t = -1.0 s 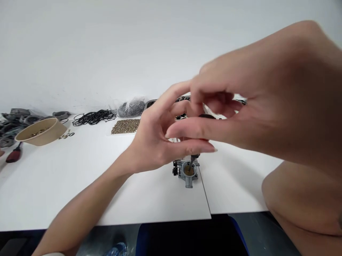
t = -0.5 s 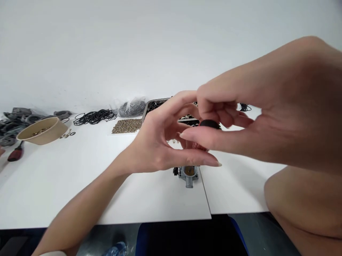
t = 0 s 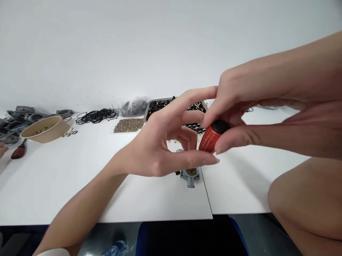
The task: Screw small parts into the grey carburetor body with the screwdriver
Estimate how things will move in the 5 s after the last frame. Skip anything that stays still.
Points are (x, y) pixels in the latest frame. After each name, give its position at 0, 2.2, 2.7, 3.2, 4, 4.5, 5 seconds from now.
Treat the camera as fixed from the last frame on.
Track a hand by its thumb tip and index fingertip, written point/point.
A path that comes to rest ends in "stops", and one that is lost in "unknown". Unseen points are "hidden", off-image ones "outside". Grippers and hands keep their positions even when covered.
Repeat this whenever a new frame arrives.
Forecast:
red-handled screwdriver: (208, 142) (200, 134) (197, 137) (201, 143) (207, 148) (200, 143) (193, 138)
left hand: (215, 165)/(232, 108) (219, 148)/(235, 105) (219, 151)/(224, 124) (202, 142)/(231, 120) (221, 163)/(231, 138) (208, 141)/(231, 130) (213, 149)/(203, 126)

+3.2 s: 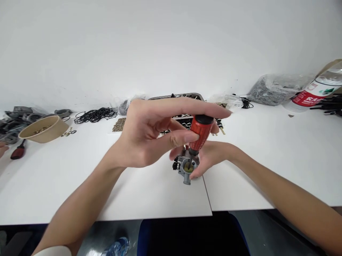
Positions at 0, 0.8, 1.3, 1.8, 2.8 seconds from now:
red-handled screwdriver: (198, 139) (204, 144) (196, 138) (190, 134) (207, 141)
left hand: (198, 138)/(228, 114) (219, 159)/(229, 132) (204, 136)/(228, 124) (210, 145)/(199, 121) (220, 155)/(241, 150)
right hand: (192, 180)/(172, 155) (191, 179)/(174, 158) (191, 179)/(176, 161) unknown

